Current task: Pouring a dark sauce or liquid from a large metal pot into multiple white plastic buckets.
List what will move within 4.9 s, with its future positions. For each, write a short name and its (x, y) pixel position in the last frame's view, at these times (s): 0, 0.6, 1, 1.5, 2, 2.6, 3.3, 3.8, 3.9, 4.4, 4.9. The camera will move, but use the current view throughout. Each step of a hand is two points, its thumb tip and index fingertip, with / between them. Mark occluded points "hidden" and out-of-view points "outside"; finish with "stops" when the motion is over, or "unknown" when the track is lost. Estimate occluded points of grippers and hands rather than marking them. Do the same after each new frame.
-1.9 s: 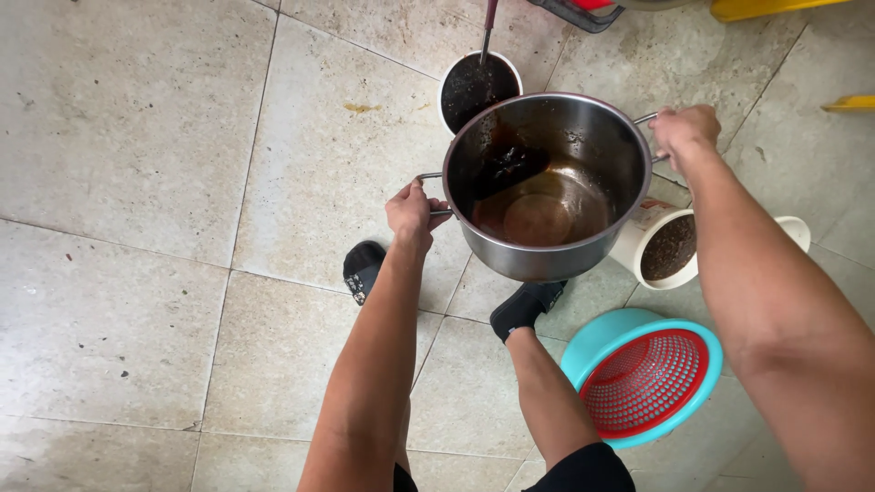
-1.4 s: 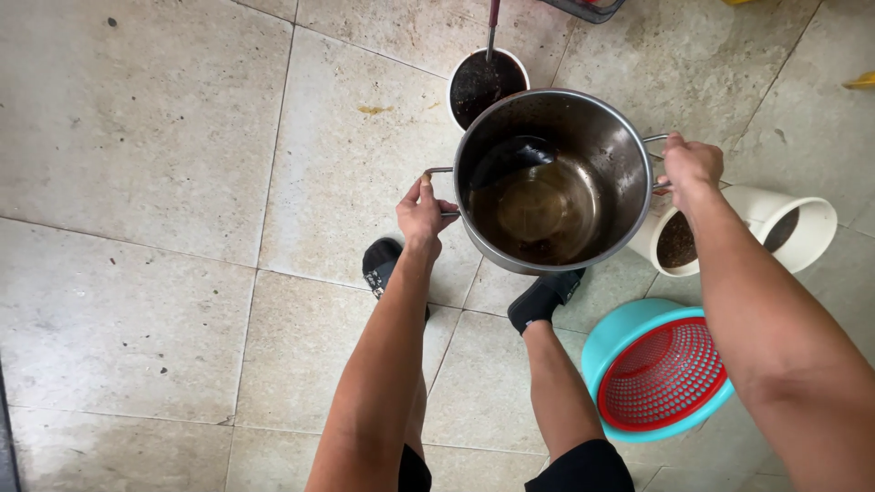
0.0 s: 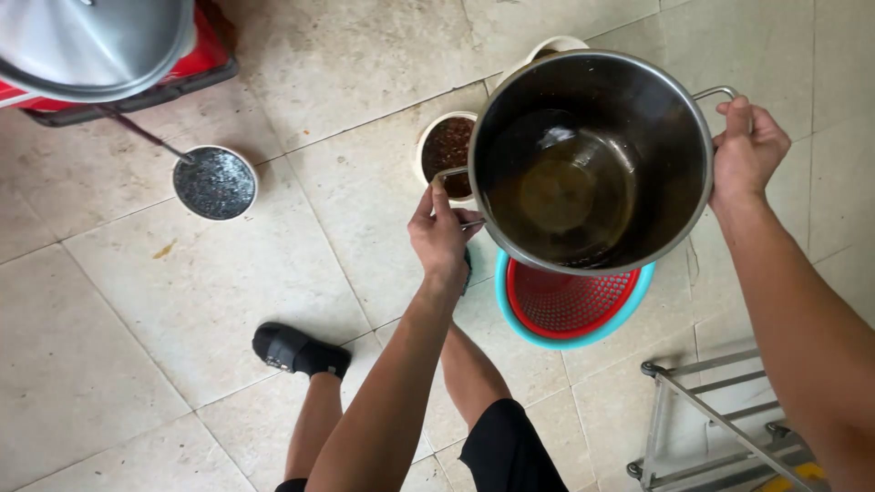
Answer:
large stainless steel pot: (591, 161) (653, 138) (645, 129) (639, 111) (630, 100) (637, 92) (646, 50) (654, 70) (652, 72) (653, 70) (665, 69)
tall white plastic bucket: (547, 49) (547, 49) (547, 49) (547, 49) (547, 49) (547, 49) (547, 49) (547, 49) (547, 49) (547, 49) (544, 96)
left hand: (436, 185)/(445, 176) (523, 158)/(538, 165) (520, 165)/(531, 166) (511, 162)/(523, 166) (514, 120)/(511, 126) (565, 125)/(539, 138) (524, 171)/(509, 173) (434, 192)/(433, 198) (434, 193)/(432, 198) (469, 157)/(467, 164) (534, 113)/(511, 106)
right hand: (737, 97)/(718, 112) (742, 40)/(767, 33) (715, 17)/(738, 15) outside outside outside (638, 67)/(648, 73) (653, 96)/(656, 104) (653, 97)/(656, 103) (644, 91)/(650, 102) (630, 95)/(639, 104)

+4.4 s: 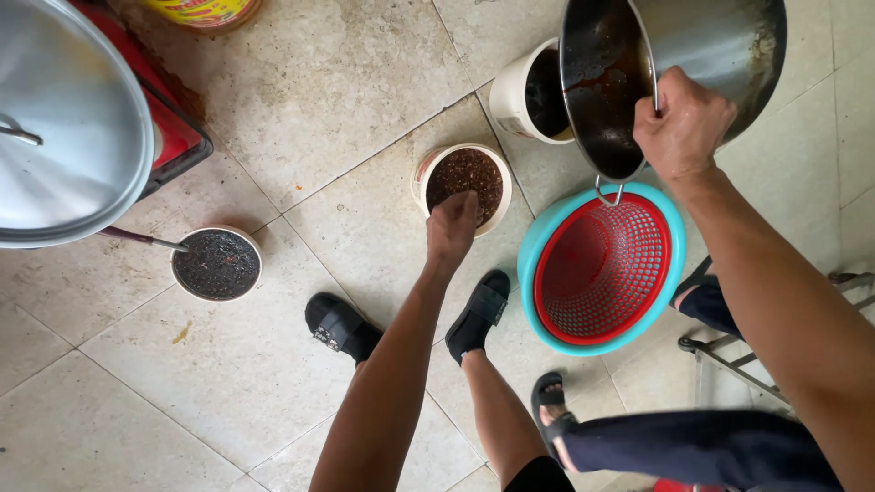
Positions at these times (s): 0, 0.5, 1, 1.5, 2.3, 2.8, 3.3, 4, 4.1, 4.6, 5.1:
large stainless steel pot: (667, 75) (696, 78) (678, 76) (498, 44) (363, 91) (356, 119) (374, 79) (377, 61) (376, 59) (365, 69) (368, 71)
tall white plastic bucket: (530, 93) (536, 99) (526, 101) (420, 70) (362, 84) (362, 105) (350, 65) stops
left hand: (474, 193)/(472, 196) (532, 118)/(505, 112) (501, 120)/(496, 117) (405, 90)/(394, 97) (343, 110)/(336, 118) (315, 97)/(308, 102) (325, 264)/(330, 245) (296, 355)/(302, 334) (289, 368)/(295, 347) (281, 388)/(288, 365) (302, 378)/(308, 355)
right hand: (659, 98)/(668, 112) (645, 107)/(657, 118) (636, 109)/(654, 125) (548, 48)/(566, 68) (455, 53)/(475, 78) (454, 91)/(469, 110) (453, 78)/(472, 84) (459, 74)/(478, 67) (456, 74)/(476, 64) (467, 61)/(473, 52) (469, 39)/(470, 37)

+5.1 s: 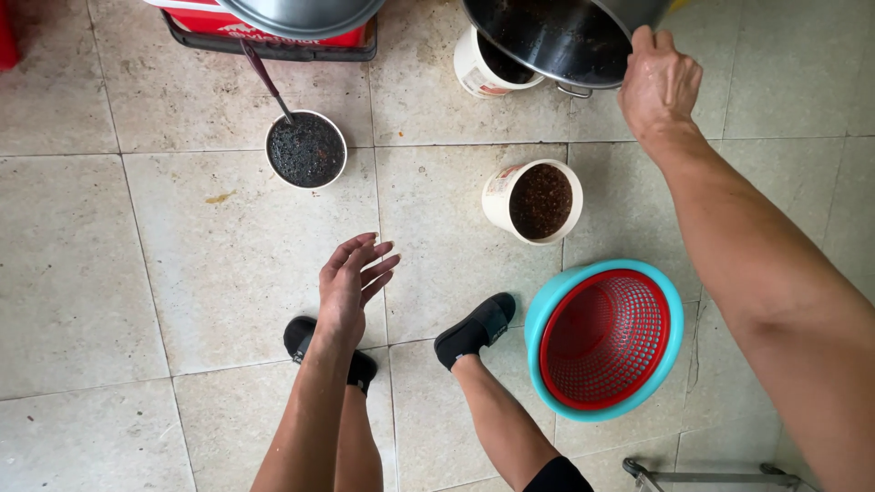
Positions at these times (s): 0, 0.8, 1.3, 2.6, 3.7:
large stainless steel pot: (561, 37) (564, 33) (550, 32) hidden (451, 33)
small white tub with ladle: (306, 149) (306, 149) (306, 149) (311, 147) (216, 197)
left hand: (367, 246)/(375, 235) (373, 230)/(382, 219) (354, 228)/(364, 218) (250, 132)/(287, 130) (108, 199)/(183, 174)
right hand: (636, 59)/(642, 55) (659, 34)/(670, 14) (624, 62)/(643, 18) (352, 122)/(336, 147) (280, 149)/(268, 177)

